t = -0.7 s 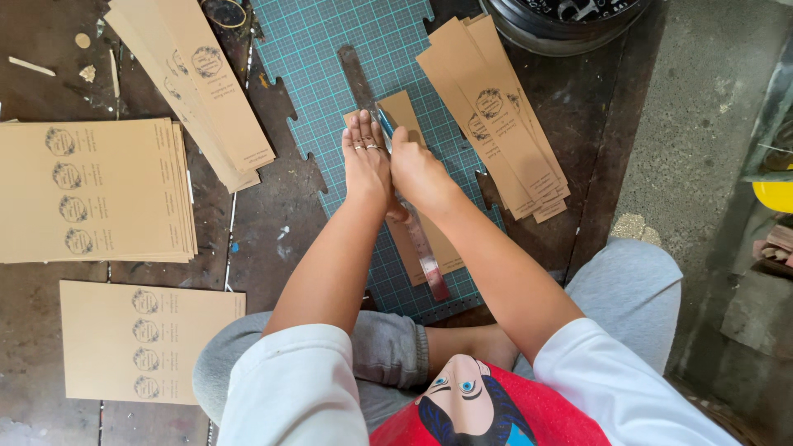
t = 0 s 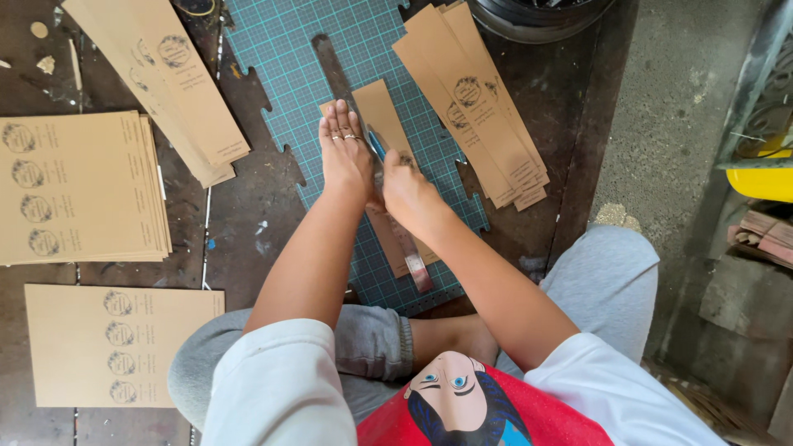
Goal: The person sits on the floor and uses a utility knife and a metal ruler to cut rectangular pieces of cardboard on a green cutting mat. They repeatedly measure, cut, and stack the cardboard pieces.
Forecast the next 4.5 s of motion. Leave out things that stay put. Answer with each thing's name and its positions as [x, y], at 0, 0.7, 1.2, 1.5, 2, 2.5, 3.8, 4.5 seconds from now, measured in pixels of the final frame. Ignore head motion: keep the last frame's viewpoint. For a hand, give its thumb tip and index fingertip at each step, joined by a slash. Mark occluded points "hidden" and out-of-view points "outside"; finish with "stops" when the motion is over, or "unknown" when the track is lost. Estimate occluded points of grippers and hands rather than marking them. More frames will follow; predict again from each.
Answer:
blue utility knife: [375, 145] [412, 224] [432, 271] [438, 280] [443, 289] [445, 290] [447, 224] [479, 205]
printed brown cardboard strip: [395, 146] [395, 146] [395, 146] [395, 146] [395, 146] [395, 146] [413, 180] [434, 167]
right hand: [388, 176]/[391, 170] [423, 259]/[429, 248] [444, 305]/[451, 296] [446, 315]/[456, 306] [455, 326]/[461, 316] [454, 328]/[461, 320] [434, 240]/[452, 214] [459, 225]/[479, 200]

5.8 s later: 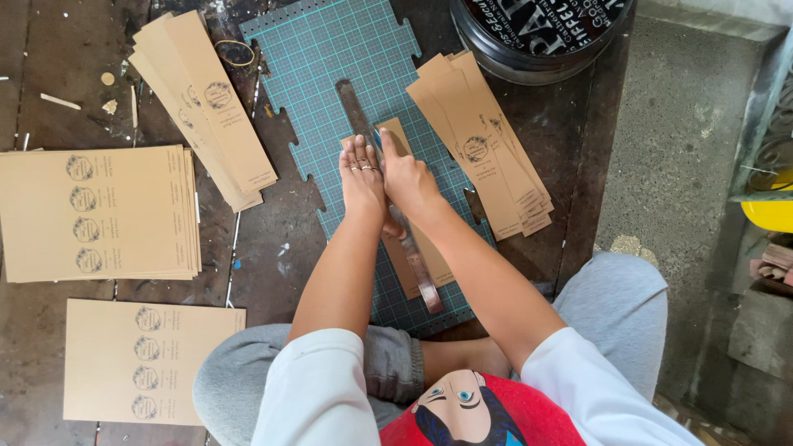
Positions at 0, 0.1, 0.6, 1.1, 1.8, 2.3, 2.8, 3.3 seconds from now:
blue utility knife: [379, 140] [377, 138] [370, 137] [383, 160] [402, 203] [413, 232] [425, 258] [434, 280]
left hand: [388, 173]/[370, 147] [385, 174]/[370, 145] [370, 183]/[368, 143] [375, 180]/[367, 144] [383, 178]/[368, 146] [373, 177]/[367, 143] stops
right hand: [386, 165]/[385, 134] [384, 164]/[381, 134] [380, 167]/[374, 136] [394, 192]/[386, 156] [412, 235]/[406, 199] [424, 265]/[415, 229] [437, 294]/[428, 253] [454, 324]/[442, 284]

